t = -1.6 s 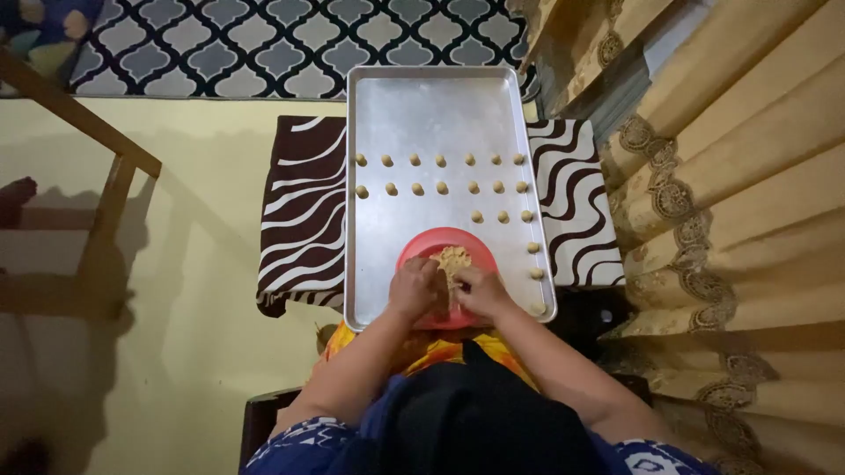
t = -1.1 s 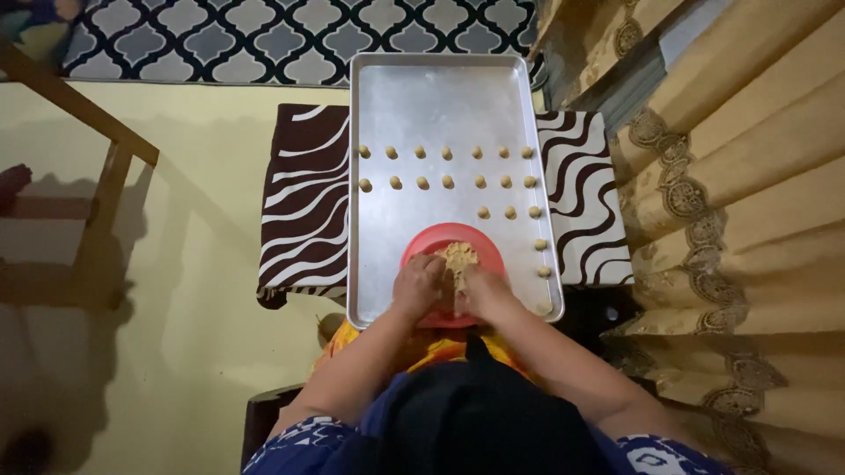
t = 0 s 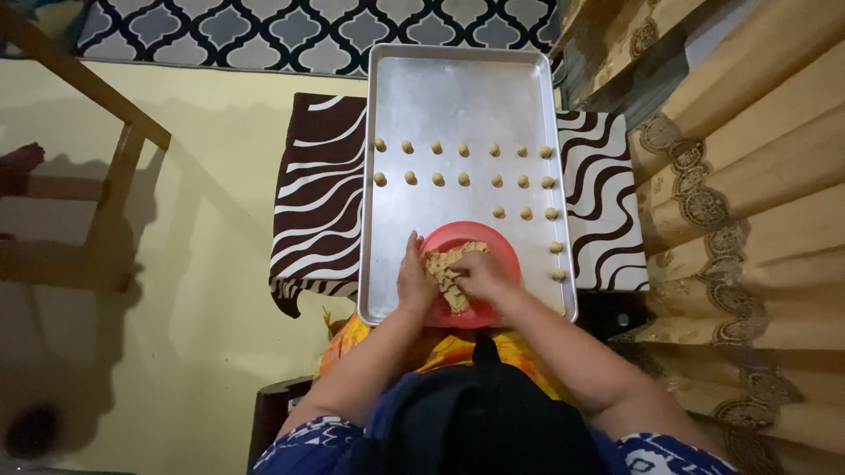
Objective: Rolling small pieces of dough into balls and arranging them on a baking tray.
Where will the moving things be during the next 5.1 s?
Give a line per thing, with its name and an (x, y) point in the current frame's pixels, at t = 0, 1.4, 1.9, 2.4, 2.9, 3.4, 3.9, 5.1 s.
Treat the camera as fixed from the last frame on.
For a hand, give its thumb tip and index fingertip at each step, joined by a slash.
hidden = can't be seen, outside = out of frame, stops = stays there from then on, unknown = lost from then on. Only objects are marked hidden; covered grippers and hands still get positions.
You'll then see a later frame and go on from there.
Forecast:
crumbly lump of dough: (450, 270) (449, 281) (451, 279) (452, 278) (457, 282) (462, 295) (443, 285) (443, 285)
left hand: (426, 268)/(414, 234) (434, 262)/(427, 239) (434, 267)/(428, 237) (433, 270)/(428, 237) (434, 265)/(428, 235) (465, 248)/(462, 235) (466, 243)/(493, 249) (438, 239)/(499, 260)
right hand: (456, 282)/(449, 270) (448, 274)/(445, 260) (460, 260)/(466, 247) (465, 273)/(462, 263) (473, 283)/(465, 259) (471, 279)/(469, 267) (470, 292)/(462, 285) (447, 273)/(479, 231)

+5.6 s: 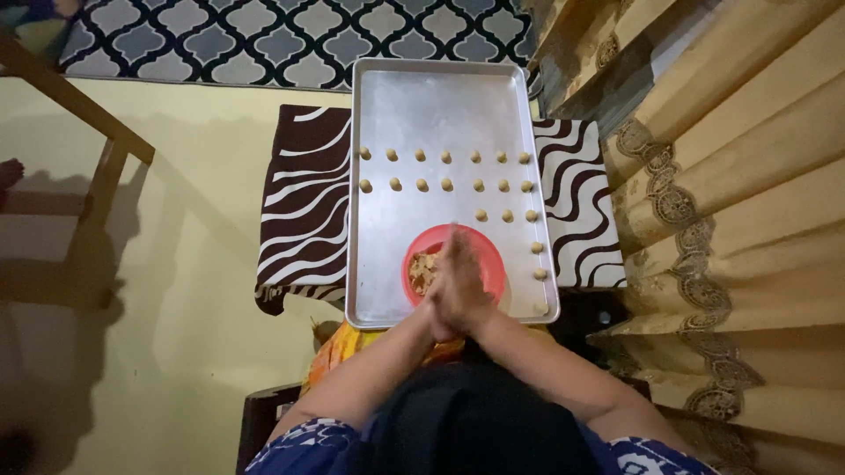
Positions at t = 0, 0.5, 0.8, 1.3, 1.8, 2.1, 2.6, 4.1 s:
left hand: (442, 272)/(434, 282) (493, 284)/(472, 259) (417, 270)/(461, 248) (411, 240)/(462, 273) (466, 308)/(452, 260) (403, 244)/(474, 253) (414, 245)/(478, 259) (416, 240)/(465, 273)
right hand: (431, 276)/(454, 231) (414, 332)/(431, 258) (424, 301)/(453, 234) (434, 283)/(454, 235) (416, 321)/(432, 254) (432, 288)/(460, 234) (428, 296)/(451, 242) (407, 335)/(420, 274)

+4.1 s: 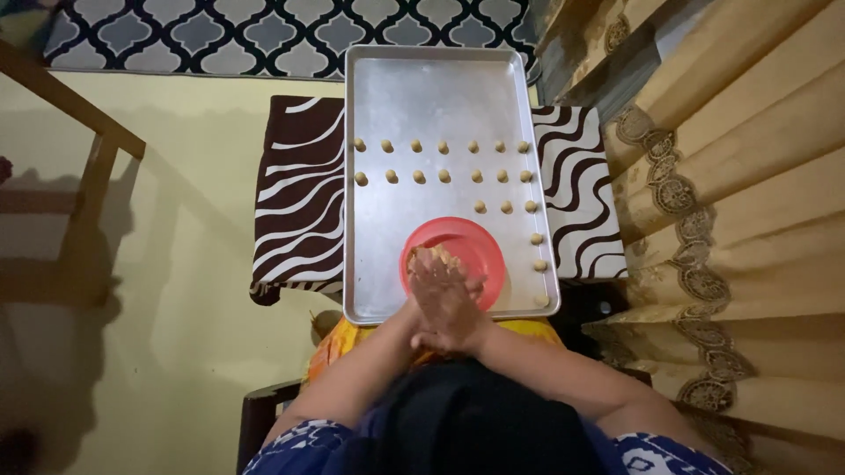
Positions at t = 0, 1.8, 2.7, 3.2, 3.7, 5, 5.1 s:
left hand: (413, 234)/(463, 267) (417, 310)/(437, 264) (412, 234)/(473, 252) (413, 236)/(458, 249) (413, 243)/(470, 255) (452, 266)/(442, 251) (419, 254)/(463, 252)
right hand: (405, 331)/(417, 269) (453, 322)/(461, 255) (408, 341)/(416, 273) (411, 339)/(414, 274) (418, 334)/(423, 277) (417, 320)/(423, 260) (423, 329)/(427, 273)

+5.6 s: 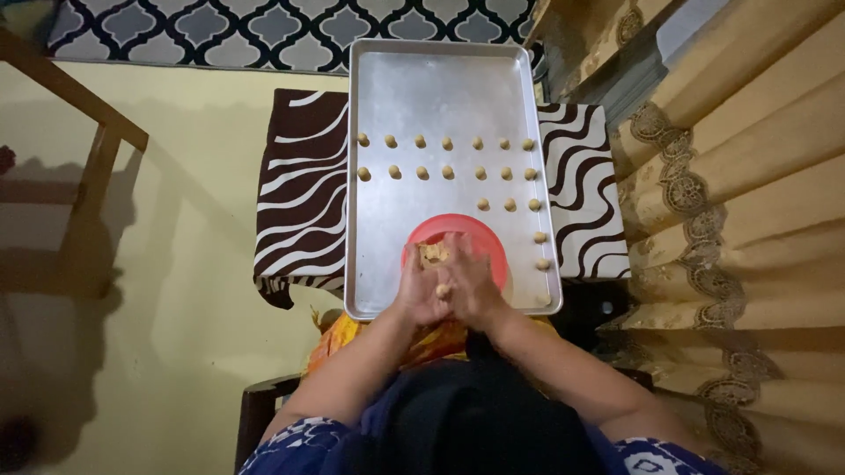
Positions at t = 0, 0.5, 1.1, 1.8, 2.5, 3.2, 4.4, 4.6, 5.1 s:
small dough ball: (442, 290) hidden hidden hidden hidden (463, 282) (510, 235) stops
left hand: (404, 235)/(456, 264) (411, 232)/(471, 249) (424, 238)/(475, 264) (414, 239)/(468, 249) (416, 237)/(480, 254) (428, 234)/(460, 252) (434, 247)/(425, 229) (436, 248)/(428, 232) (426, 247)/(422, 227)
right hand: (437, 290)/(452, 238) (432, 293)/(448, 239) (428, 286)/(451, 231) (415, 333)/(419, 268) (428, 285)/(451, 234) (461, 285)/(457, 268) (510, 267)/(508, 253) (507, 271)/(508, 247) (507, 257)/(505, 251)

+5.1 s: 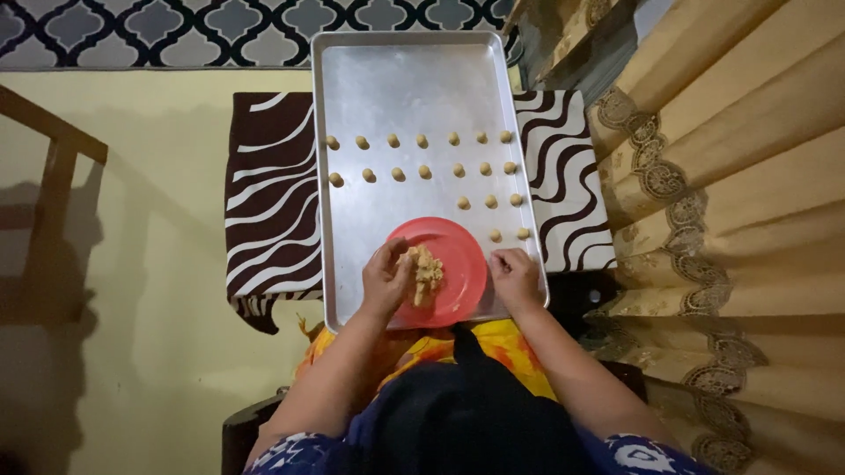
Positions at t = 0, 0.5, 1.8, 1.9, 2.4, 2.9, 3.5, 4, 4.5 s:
crumbly lump of dough: (424, 272) (418, 263) (415, 279) (398, 272) stops
small dough ball: hidden hidden hidden (432, 283) (418, 286) (406, 288) hidden hidden hidden
left hand: (407, 258)/(402, 238) (409, 255)/(409, 240) (406, 249)/(413, 243) (405, 252)/(420, 249) (400, 249)/(414, 239) (357, 252)/(413, 249) (380, 242)/(443, 254) (403, 252)/(451, 246) (429, 267)/(422, 235)
right hand: (492, 260)/(490, 255) (428, 283)/(431, 265) (443, 269)/(437, 258) (433, 276)/(426, 263) (439, 280)/(425, 273) (448, 261)/(443, 238) (400, 290)/(421, 231) (396, 293)/(418, 239) (393, 335)/(408, 257)

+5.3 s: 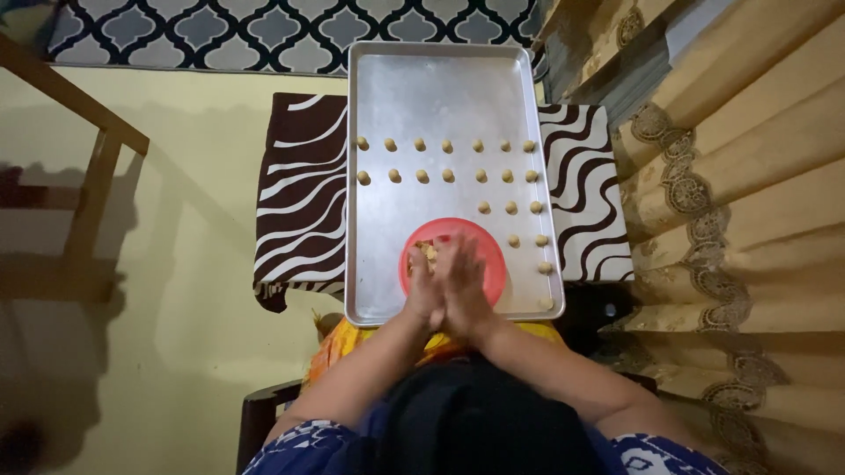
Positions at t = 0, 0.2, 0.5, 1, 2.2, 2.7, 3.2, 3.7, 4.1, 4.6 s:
left hand: (407, 252)/(448, 236) (407, 254)/(452, 243) (409, 244)/(471, 244) (408, 247)/(464, 248) (468, 276)/(449, 240) (410, 337)/(432, 252) (466, 247)/(454, 251) (462, 279)/(438, 278) (422, 248)/(472, 254) (445, 267)/(433, 261)
right hand: (425, 305)/(455, 245) (441, 273)/(476, 219) (416, 343)/(432, 264) (418, 338)/(438, 256) (415, 335)/(436, 256) (421, 308)/(444, 248) (413, 363)/(413, 284) (427, 318)/(446, 252) (407, 344)/(425, 273) (439, 286)/(461, 236)

